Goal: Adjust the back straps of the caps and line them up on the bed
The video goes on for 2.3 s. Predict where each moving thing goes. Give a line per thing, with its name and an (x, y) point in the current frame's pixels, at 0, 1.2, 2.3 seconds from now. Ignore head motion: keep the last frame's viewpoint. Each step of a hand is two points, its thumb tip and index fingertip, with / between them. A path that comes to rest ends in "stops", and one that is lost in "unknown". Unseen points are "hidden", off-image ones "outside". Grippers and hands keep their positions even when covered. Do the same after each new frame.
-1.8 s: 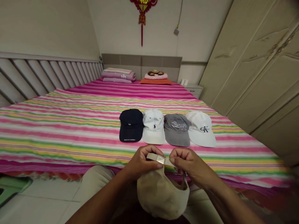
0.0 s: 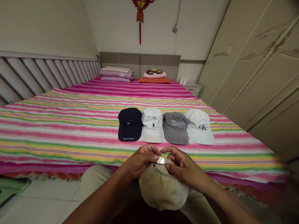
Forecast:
beige baseball cap: (163, 187) (172, 189) (160, 176)
left hand: (159, 158)/(158, 153) (165, 157)/(166, 166) (147, 138)/(148, 142)
right hand: (164, 163)/(162, 153) (175, 154)/(179, 163) (180, 154)/(173, 156)

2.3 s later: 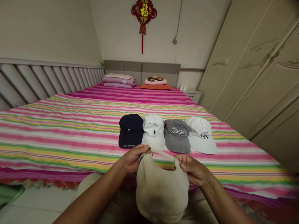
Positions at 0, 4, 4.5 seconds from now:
beige baseball cap: (162, 188) (124, 154) (100, 128)
left hand: (149, 147)/(150, 151) (97, 171)/(102, 152) (90, 140)/(88, 131)
right hand: (182, 165)/(175, 166) (154, 162)/(154, 158) unknown

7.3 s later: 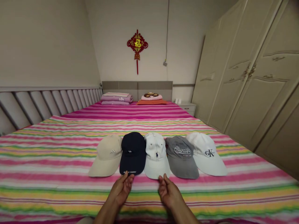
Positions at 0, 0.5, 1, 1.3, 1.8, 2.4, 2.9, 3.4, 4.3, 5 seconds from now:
navy baseball cap: (133, 153) (134, 155) (134, 156) (135, 155) (134, 155) (133, 157) (130, 158) (127, 159) stops
left hand: (129, 172)/(128, 174) (130, 175)/(129, 178) (131, 176)/(131, 180) (127, 180)/(128, 181) (131, 178)/(131, 180) (132, 176)/(131, 181) (132, 177)/(133, 182) (110, 173)/(111, 175) (126, 192)/(124, 191) unknown
right hand: (163, 173)/(165, 176) (164, 174)/(166, 176) (168, 178)/(168, 180) (191, 178)/(190, 181) (190, 173)/(193, 177) (166, 175)/(165, 179) (168, 175)/(168, 177) (169, 180)/(169, 181) (166, 184)/(167, 187) unknown

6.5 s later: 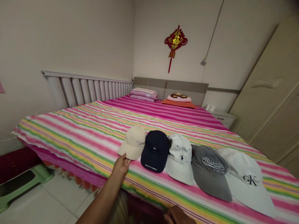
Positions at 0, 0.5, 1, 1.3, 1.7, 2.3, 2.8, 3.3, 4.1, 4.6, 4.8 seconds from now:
beige baseball cap: (133, 142) (153, 178) (174, 210) (175, 223) outside outside outside outside (140, 174) (121, 144) (121, 144)

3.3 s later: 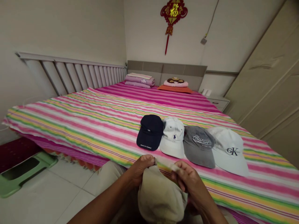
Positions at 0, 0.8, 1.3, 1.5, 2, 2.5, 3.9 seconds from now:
beige baseball cap: (161, 194) (134, 152) (115, 127) stops
navy baseball cap: (150, 132) (150, 132) (150, 132) (147, 129) (143, 157) (158, 185) (161, 187)
left hand: (156, 161)/(152, 166) (116, 150)/(117, 147) (101, 124)/(99, 121) (114, 129)/(113, 127) (131, 143)/(132, 138) (144, 162)/(150, 159) (145, 156)/(147, 160)
right hand: (174, 167)/(175, 172) (169, 141)/(163, 144) (153, 145)/(155, 148) (150, 143)/(154, 146) (165, 187)/(155, 175) (171, 160)/(170, 165) (170, 172)/(172, 168)

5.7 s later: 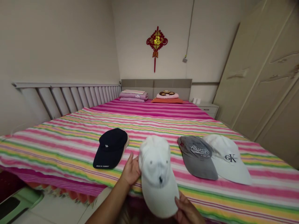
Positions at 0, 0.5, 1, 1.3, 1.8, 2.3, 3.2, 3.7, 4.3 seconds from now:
white cap with polo logo: (157, 174) (170, 209) (177, 218) (177, 220) (174, 218) (173, 212) (111, 142) (114, 141) (114, 141)
gray Always cap: (198, 156) (198, 156) (198, 156) (198, 156) (198, 156) (198, 156) (198, 156) (194, 154) (165, 187)
left hand: (137, 154)/(146, 156) (156, 183)/(161, 179) (166, 185)/(165, 187) (167, 190)/(163, 189) (155, 190)/(153, 191) (151, 188)/(155, 190) (104, 136)/(102, 138) (115, 148)/(115, 144) (148, 164)/(150, 155)
right hand: (175, 198)/(169, 186) (178, 178)/(178, 183) (183, 187)/(183, 194) (181, 192)/(183, 202) (184, 173)/(188, 186) (173, 197)/(174, 188) (200, 179)/(202, 180) (196, 168)/(202, 170) (183, 223)/(175, 207)

